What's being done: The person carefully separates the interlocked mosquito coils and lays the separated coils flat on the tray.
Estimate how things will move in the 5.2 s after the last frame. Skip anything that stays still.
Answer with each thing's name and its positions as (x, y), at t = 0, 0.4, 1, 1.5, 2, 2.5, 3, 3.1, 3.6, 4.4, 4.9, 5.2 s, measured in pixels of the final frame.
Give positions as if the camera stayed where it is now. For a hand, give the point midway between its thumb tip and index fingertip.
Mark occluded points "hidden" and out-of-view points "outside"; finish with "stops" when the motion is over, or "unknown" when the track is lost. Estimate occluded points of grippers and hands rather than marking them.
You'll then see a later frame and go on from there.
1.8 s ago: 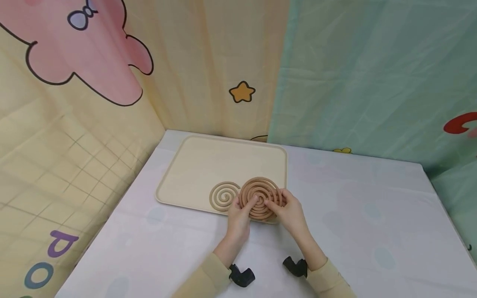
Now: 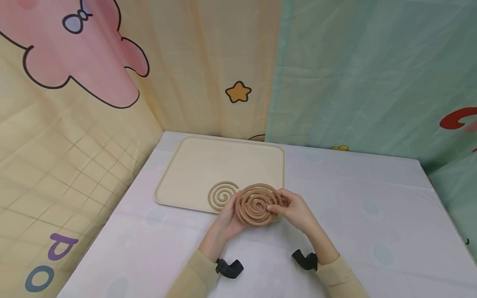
large brown spiral mosquito coil: (259, 204) (260, 209) (260, 213) (260, 210) (260, 204) (257, 199) (259, 202) (259, 202) (259, 203) (258, 184) (264, 165) (267, 164)
small brown spiral mosquito coil: (256, 206) (257, 212) (259, 214) (258, 213) (257, 207) (256, 202) (256, 203) (257, 203) (256, 204) (252, 189) (232, 169) (221, 165)
left hand: (246, 192) (250, 199) (254, 203) (251, 199) (249, 192) (244, 188) (246, 195) (247, 195) (250, 194) (242, 187) (225, 175) (216, 169)
right hand: (269, 207) (270, 208) (270, 209) (267, 204) (269, 203) (267, 204) (269, 202) (269, 201) (269, 199) (269, 188) (273, 171) (275, 168)

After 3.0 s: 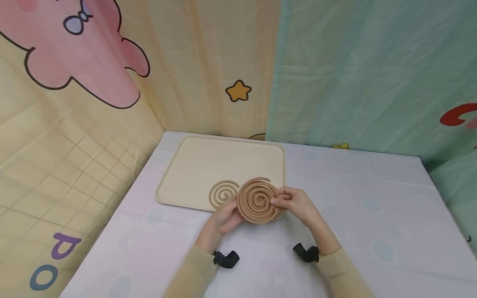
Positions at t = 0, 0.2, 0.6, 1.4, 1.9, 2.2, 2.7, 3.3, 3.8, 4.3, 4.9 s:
large brown spiral mosquito coil: (259, 200) (259, 200) (259, 201) (258, 183) (265, 164) (268, 163) (267, 165) (263, 164) stops
small brown spiral mosquito coil: (257, 202) (257, 202) (257, 203) (253, 188) (232, 168) (222, 164) (222, 164) (222, 165) (222, 165) (230, 168) (232, 166)
left hand: (247, 194) (248, 193) (251, 193) (243, 186) (225, 174) (217, 168) (215, 167) (214, 166) (213, 164) (222, 165) (217, 164)
right hand: (270, 200) (270, 200) (270, 198) (269, 187) (273, 170) (275, 167) (272, 166) (274, 167) (268, 164) (245, 166) (243, 164)

